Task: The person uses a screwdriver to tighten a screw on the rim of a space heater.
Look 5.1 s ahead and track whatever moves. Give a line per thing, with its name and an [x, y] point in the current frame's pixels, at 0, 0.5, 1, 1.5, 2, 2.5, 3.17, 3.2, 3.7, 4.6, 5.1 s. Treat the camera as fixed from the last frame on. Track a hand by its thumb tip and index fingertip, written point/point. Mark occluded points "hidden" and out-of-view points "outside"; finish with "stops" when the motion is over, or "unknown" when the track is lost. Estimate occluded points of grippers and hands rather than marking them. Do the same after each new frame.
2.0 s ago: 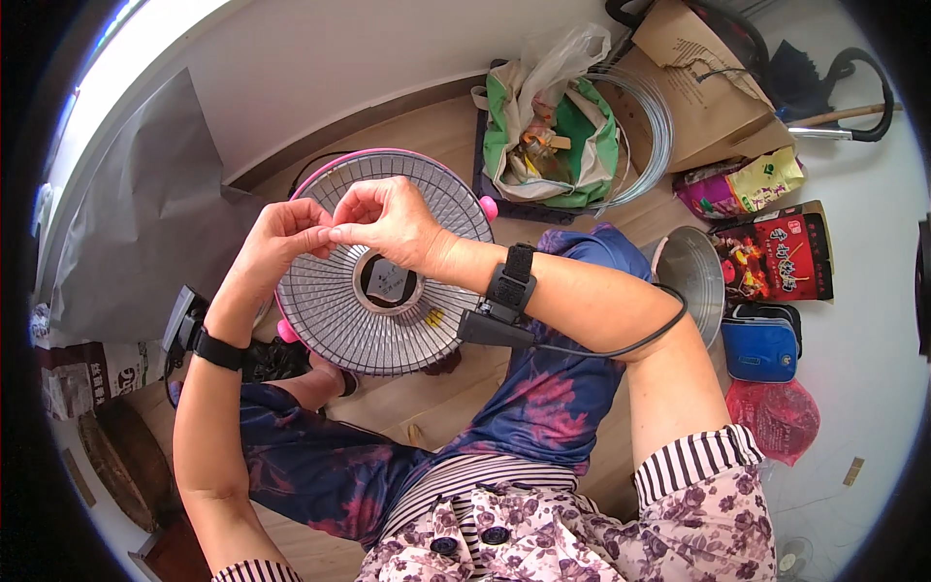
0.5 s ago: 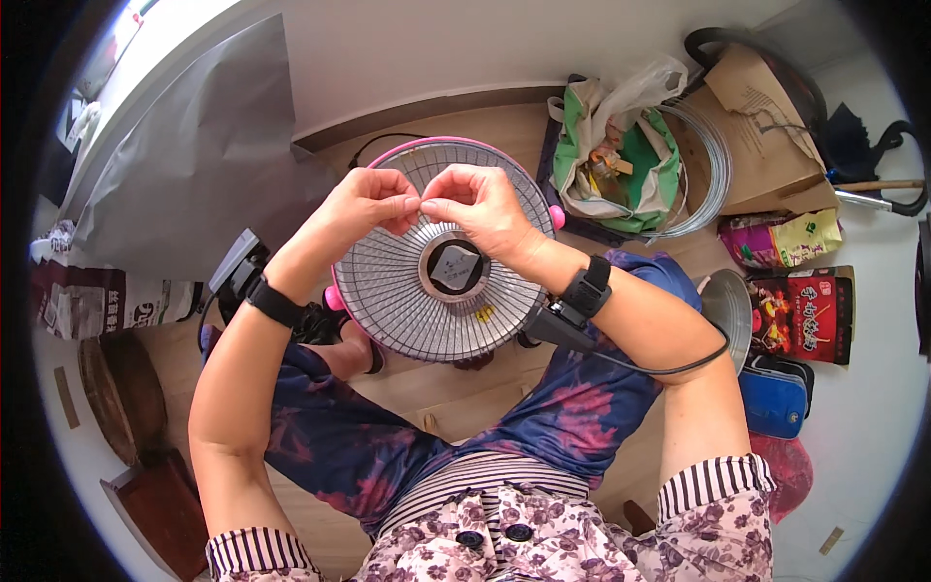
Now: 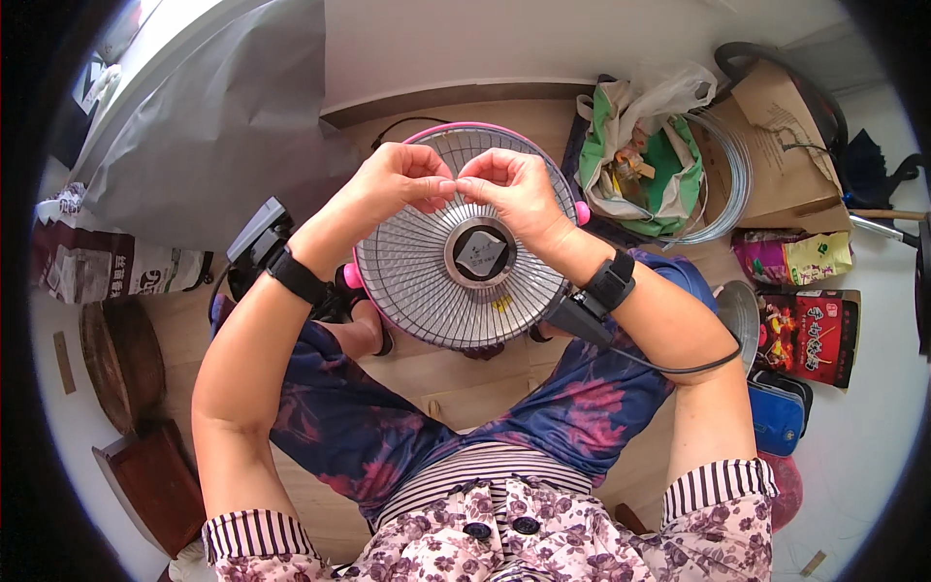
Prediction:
small metal screw: [455, 180] [455, 180] [449, 177] [446, 150] [466, 116] [454, 126] [447, 133] stops
left hand: [455, 179]/[449, 184] [455, 180]/[447, 185] [446, 175]/[440, 176] [440, 150]/[434, 151] [440, 100]/[441, 101] [423, 138]/[422, 130] [426, 134]/[428, 124] stops
right hand: [461, 179]/[462, 177] [462, 175]/[462, 173] [455, 174]/[454, 172] [450, 149]/[451, 148] [470, 112]/[469, 111] [456, 121]/[458, 117] [452, 126]/[457, 121] [453, 126]/[458, 121] [454, 121]/[458, 117] [454, 122]/[460, 119] [456, 126]/[462, 125]

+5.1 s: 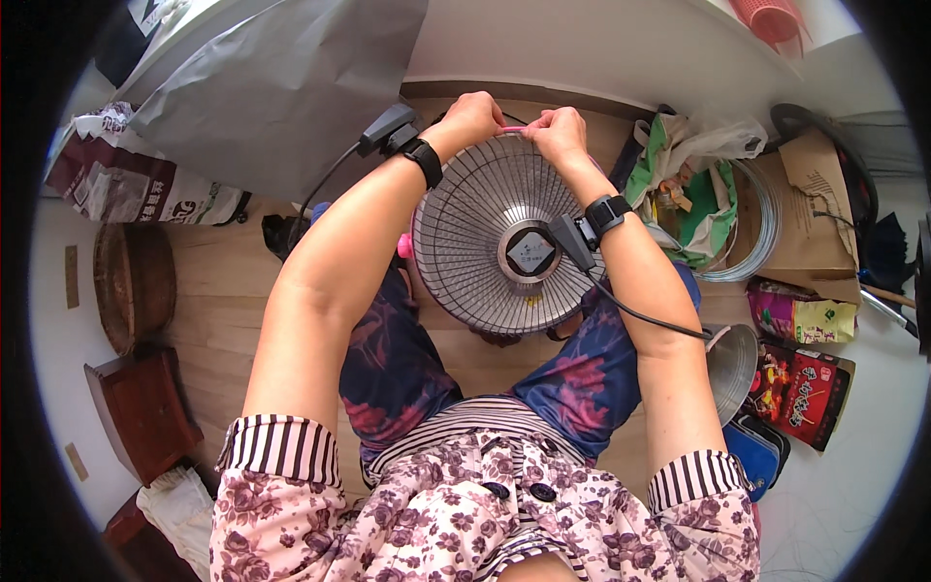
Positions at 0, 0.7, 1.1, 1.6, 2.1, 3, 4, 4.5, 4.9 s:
grey plastic bag: [291, 87] [291, 87] [291, 87] [291, 87] [291, 87] [291, 87] [317, 89] [267, 48] [226, 94]
small metal screw: [519, 131] [520, 128] [523, 127] [531, 116] [538, 113] hidden hidden hidden hidden
left hand: [499, 130]/[501, 121] [498, 130]/[500, 123] [500, 130]/[502, 122] [492, 122]/[492, 117] [496, 128]/[494, 124] [483, 67]/[489, 61] [261, 17]/[265, 15] unknown
right hand: [528, 128]/[533, 127] [527, 122]/[530, 120] [528, 118]/[530, 117] [533, 112]/[537, 109] [540, 109]/[544, 108] [551, 112]/[555, 110] [559, 117]/[562, 115] [563, 116]/[567, 114] [556, 114]/[560, 112]

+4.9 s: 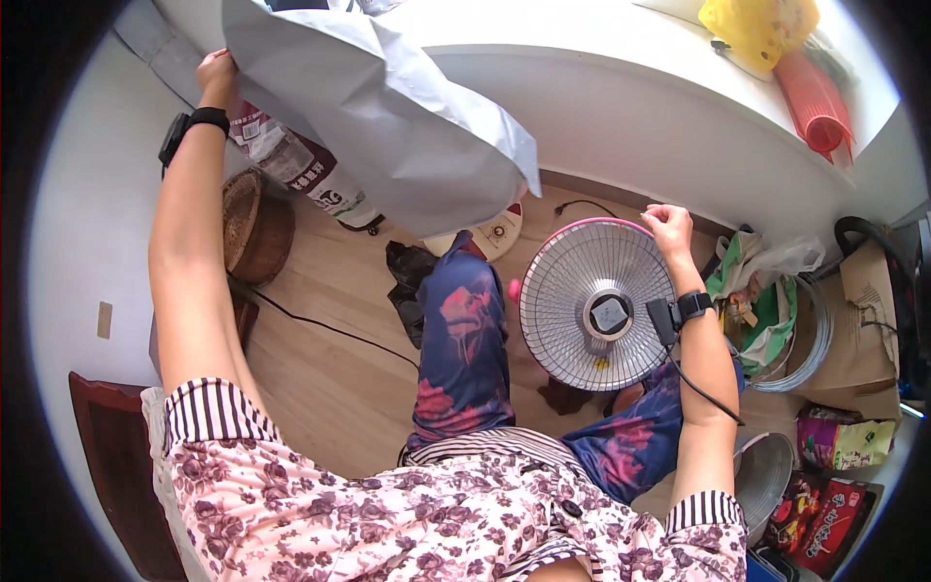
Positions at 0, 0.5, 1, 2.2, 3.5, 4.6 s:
grey plastic bag: [386, 124] [319, 145] [338, 189] [365, 190] [313, 211] [326, 226]
left hand: [215, 47]/[218, 46] [159, 149]/[159, 140] [185, 268]/[184, 257] [311, 211]/[338, 169] [358, 221]/[351, 216] [423, 207]/[415, 188]
right hand: [637, 210]/[640, 209] [649, 222]/[652, 221] [654, 230]/[658, 228] [670, 244]/[672, 239] [666, 246]/[668, 245] [655, 250]/[657, 248]

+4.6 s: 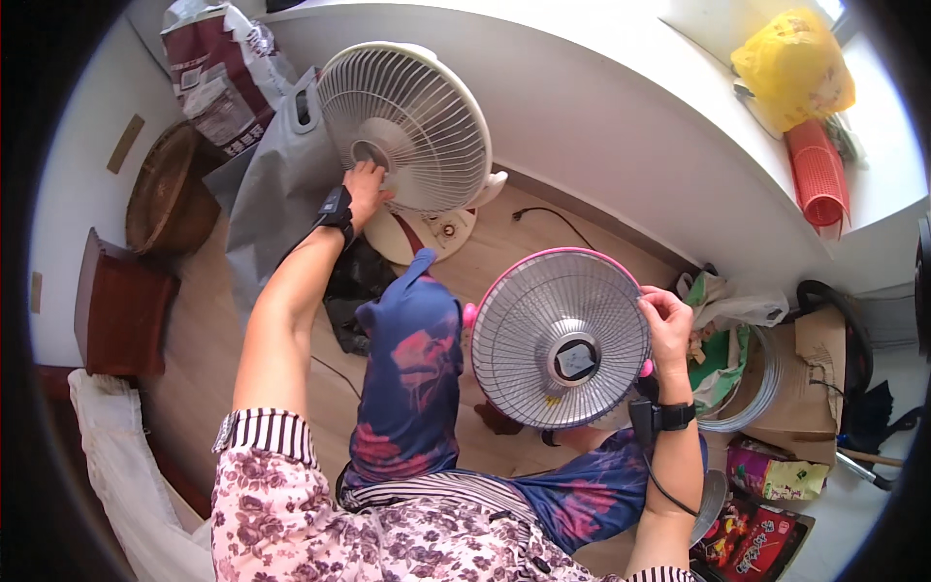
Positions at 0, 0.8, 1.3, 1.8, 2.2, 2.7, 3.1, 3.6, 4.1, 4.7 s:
left hand: [389, 192]/[384, 169] [396, 195]/[384, 180] [395, 216]/[382, 202] [397, 215]/[382, 201] [394, 198]/[387, 186] [429, 48]/[429, 45] [441, 68]/[441, 60] [434, 65]/[438, 59] [435, 64]/[439, 59] [495, 124]/[505, 111]

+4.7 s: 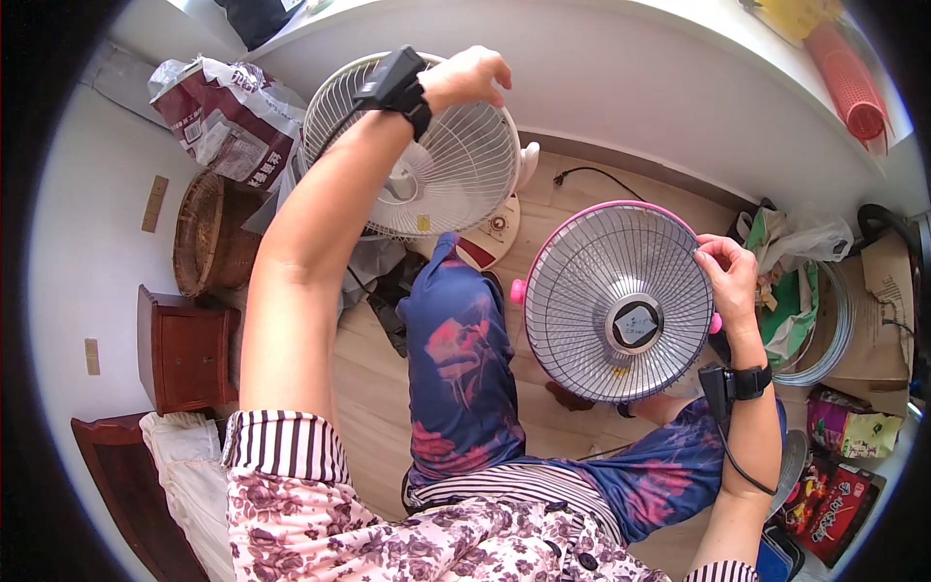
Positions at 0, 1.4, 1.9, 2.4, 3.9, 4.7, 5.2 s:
left hand: [497, 95]/[505, 80] [505, 104]/[510, 103] [522, 92]/[521, 90] [487, 166]/[499, 160] [486, 168]/[511, 140] [487, 168]/[509, 143] [559, 180]/[559, 174]

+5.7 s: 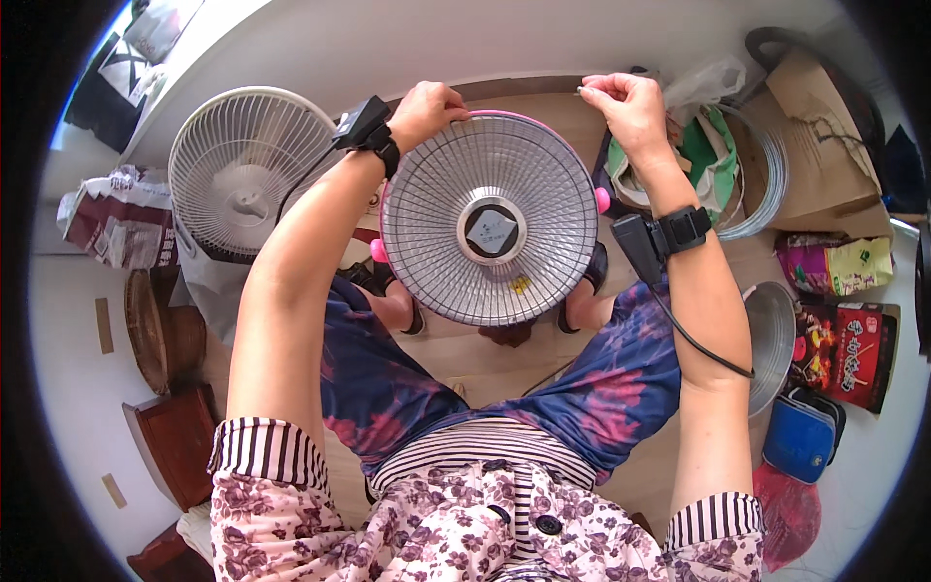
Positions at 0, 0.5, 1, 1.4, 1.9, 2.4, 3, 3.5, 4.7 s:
small metal screw: [579, 90] [593, 91] [596, 95] [592, 96] [587, 98] [586, 99] [576, 103] [565, 104] [524, 109]
left hand: [468, 109]/[465, 104] [463, 110]/[460, 109] [457, 111]/[451, 111] [443, 117]/[446, 115] [425, 130]/[435, 123] [409, 141]/[420, 137] [400, 165]/[408, 157] [396, 179]/[408, 166] [436, 115]/[438, 109]
right hand: [583, 86]/[585, 85] [597, 86]/[600, 84] [598, 91]/[601, 88] [596, 93]/[599, 90] [590, 94]/[593, 92] [588, 95]/[589, 89] [577, 98]/[579, 93] [566, 100]/[566, 96] [523, 105]/[524, 103]

